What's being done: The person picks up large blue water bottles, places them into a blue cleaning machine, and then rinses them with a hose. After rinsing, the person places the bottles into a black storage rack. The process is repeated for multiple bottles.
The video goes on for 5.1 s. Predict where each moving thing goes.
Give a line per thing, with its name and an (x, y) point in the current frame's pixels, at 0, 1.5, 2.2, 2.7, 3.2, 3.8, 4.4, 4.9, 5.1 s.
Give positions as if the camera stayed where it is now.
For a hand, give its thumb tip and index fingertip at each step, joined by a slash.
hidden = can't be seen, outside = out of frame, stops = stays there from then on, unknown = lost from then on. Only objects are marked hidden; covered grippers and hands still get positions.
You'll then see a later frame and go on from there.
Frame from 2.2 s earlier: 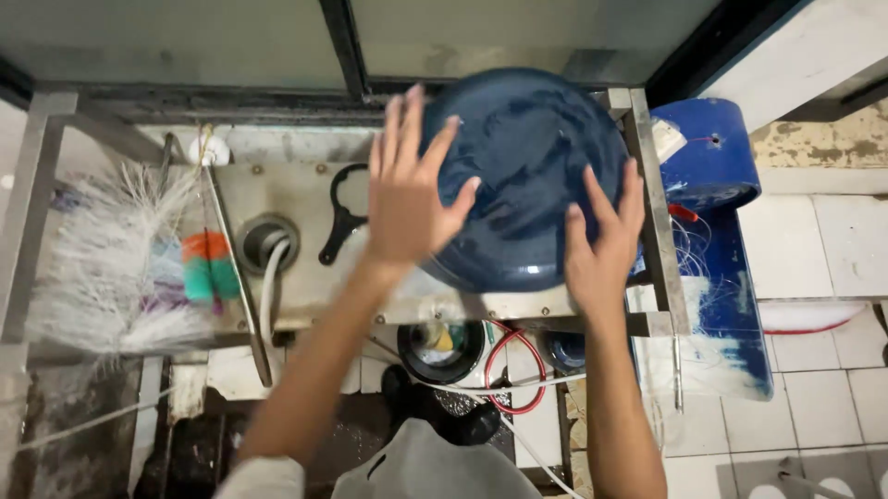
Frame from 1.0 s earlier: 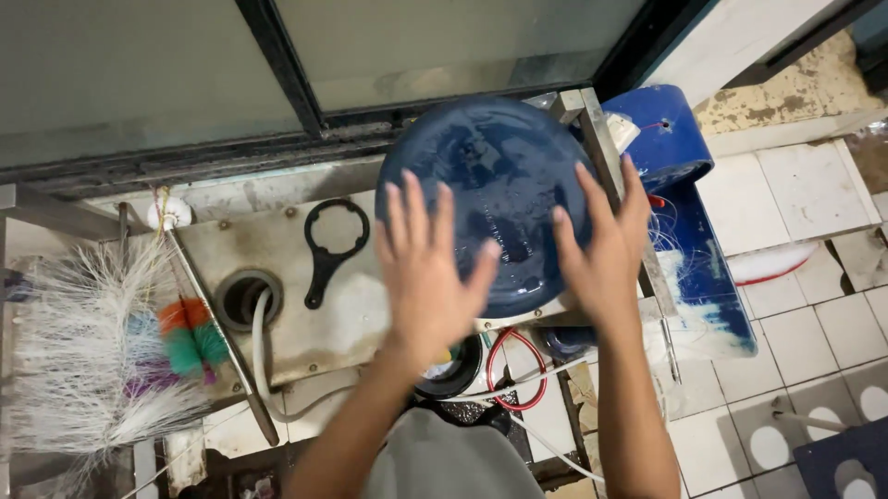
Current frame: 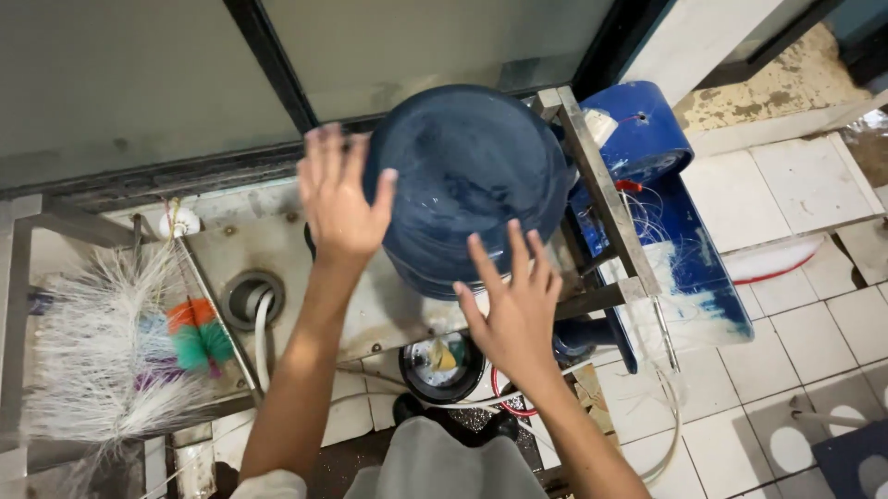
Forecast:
large blue water bottle: (468, 190) (485, 170) (588, 168) (715, 493) outside outside (875, 447) (880, 377) outside
left hand: (396, 184)/(369, 143) (444, 203)/(400, 167) (452, 193)/(373, 116) outside/(658, 376) outside outside/(852, 495) outside (851, 316)/(823, 289) (811, 265)/(796, 295)
right hand: (470, 280)/(481, 232) (534, 232)/(518, 230) (576, 257)/(555, 251) outside/(655, 470) outside outside (846, 490)/(811, 460) outside outside

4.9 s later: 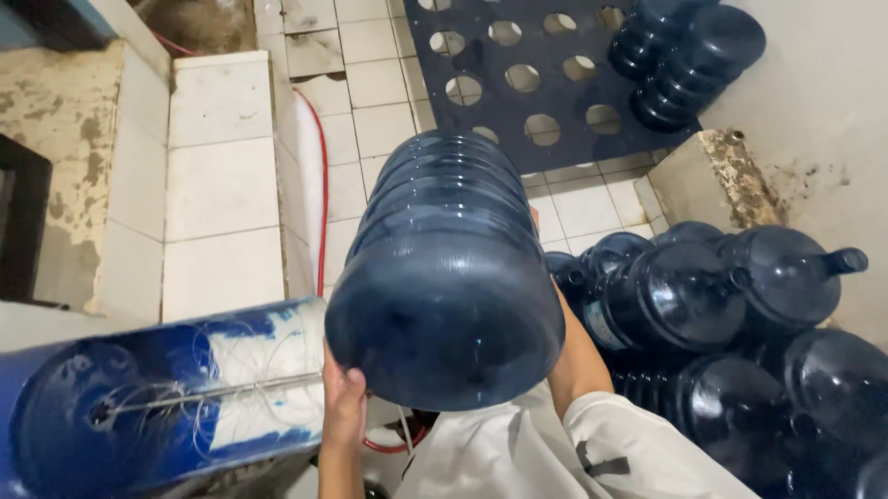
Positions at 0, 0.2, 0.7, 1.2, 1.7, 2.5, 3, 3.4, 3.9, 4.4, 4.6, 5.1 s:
large blue water bottle: (447, 277) (440, 231) (470, 83) (506, 18) outside outside outside outside outside outside outside outside
left hand: (360, 368)/(341, 322) (313, 314)/(354, 299) (346, 158)/(375, 148) (451, 31)/(436, 11) outside outside outside outside outside outside outside outside
right hand: (518, 218)/(498, 217) (538, 172)/(511, 167) (596, 83)/(566, 72) (572, 84)/(543, 90) (588, 54)/(566, 71) outside outside outside outside (603, 6)/outside (602, 8)/outside (602, 4)/outside

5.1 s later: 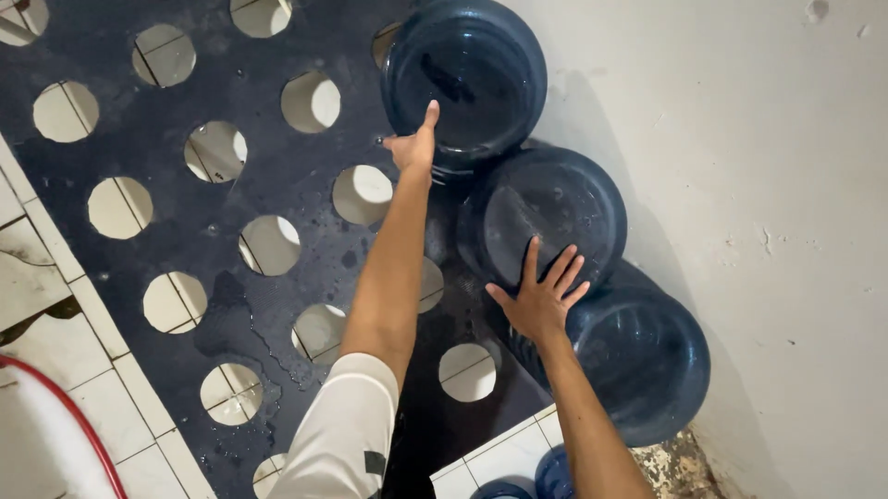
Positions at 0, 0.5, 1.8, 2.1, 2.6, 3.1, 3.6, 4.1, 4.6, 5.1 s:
large blue water bottle: (463, 89) (408, 86) hidden hidden hidden hidden hidden hidden hidden hidden
large blue water bottle with label: (666, 489) (666, 489) (666, 489) (666, 489) outside outside outside outside outside outside
left hand: (435, 107)/(388, 142) (393, 335)/(392, 327) outside outside outside outside outside outside outside unknown
right hand: (487, 287)/(538, 242) (471, 262)/(510, 208) outside outside outside outside outside outside outside outside

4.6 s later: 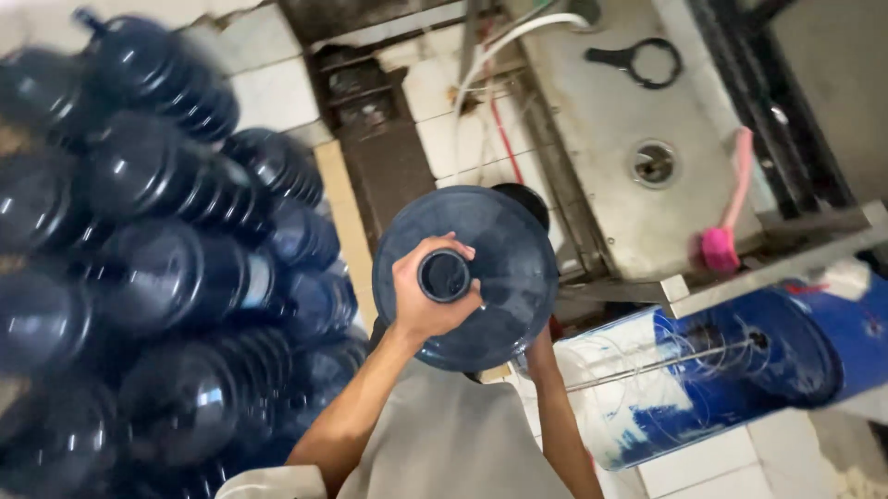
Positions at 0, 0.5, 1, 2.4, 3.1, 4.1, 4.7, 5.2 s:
large blue water bottle with label: (465, 277) (496, 223) (537, 335) (419, 421) (512, 404) (614, 365) (606, 373) (611, 377)
left hand: (476, 280)/(464, 253) (530, 90)/(538, 52) (649, 193)/(680, 168) (601, 408)/(591, 399) (696, 385)/(683, 378) outside (841, 277)/(881, 259) (848, 282)/outside
right hand: (533, 302)/(529, 286) (564, 214)/(553, 206) (563, 374)/(569, 362) outside/(404, 494) (537, 496)/(502, 498) (634, 398)/(601, 422) (651, 406)/(617, 449) (652, 410)/(616, 452)

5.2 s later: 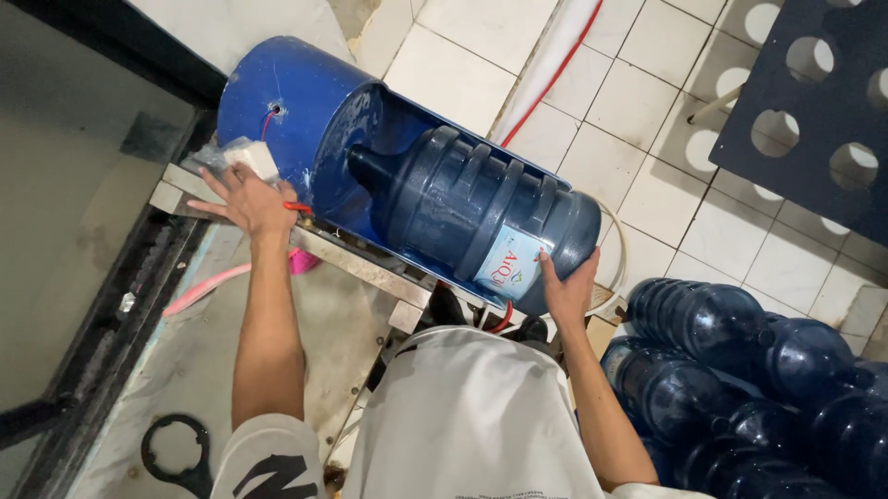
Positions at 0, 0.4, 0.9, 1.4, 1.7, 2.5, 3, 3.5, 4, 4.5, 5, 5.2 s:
left hand: (283, 188)/(233, 167) (286, 183)/(242, 167) (397, 168)/(368, 138) (453, 156)/(434, 129) (441, 162)/(416, 140) (445, 207)/(392, 158) (445, 147)/(419, 133) (448, 131)/(428, 124) (432, 182)/(406, 156) (433, 193)/(407, 157) (457, 131)/(437, 120) (458, 126)/(442, 118)
right hand: (542, 255)/(600, 246) (547, 249)/(605, 241) (571, 211)/(613, 218) (573, 199)/(608, 202) (571, 205)/(611, 203) (543, 262)/(597, 249) (559, 218)/(606, 204) (570, 187)/(609, 183) (559, 239)/(604, 224) (561, 254)/(609, 240) (572, 189)/(612, 184) (575, 183)/(611, 183)

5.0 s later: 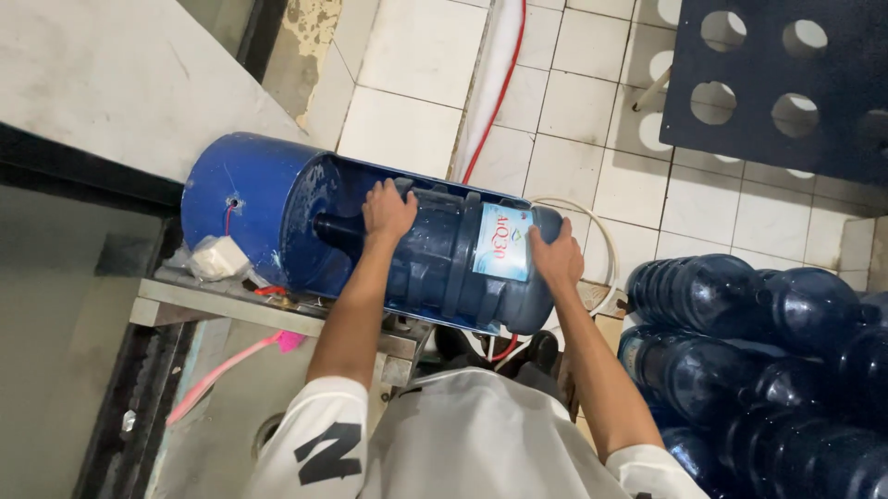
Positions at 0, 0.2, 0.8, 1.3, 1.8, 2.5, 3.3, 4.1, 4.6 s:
large blue water bottle with label: (455, 256) (454, 256) (452, 265) (455, 270) (456, 264) (544, 287) (740, 331) (509, 347) (258, 451)
left hand: (411, 194)/(391, 187) (412, 189)/(396, 184) (385, 228)/(367, 203) (232, 275)/(223, 283) (226, 273)/(204, 261) (437, 240)/(434, 250) (602, 300)/(626, 304) outside/(433, 477) outside/(286, 489)
right hand: (531, 229)/(570, 217) (533, 223)/(569, 215) (526, 277)/(567, 259) (522, 291)/(565, 269) (520, 285)/(565, 279) (618, 306)/(651, 306) (785, 311)/(814, 307) (611, 300)/(627, 279) (369, 454)/(367, 416)

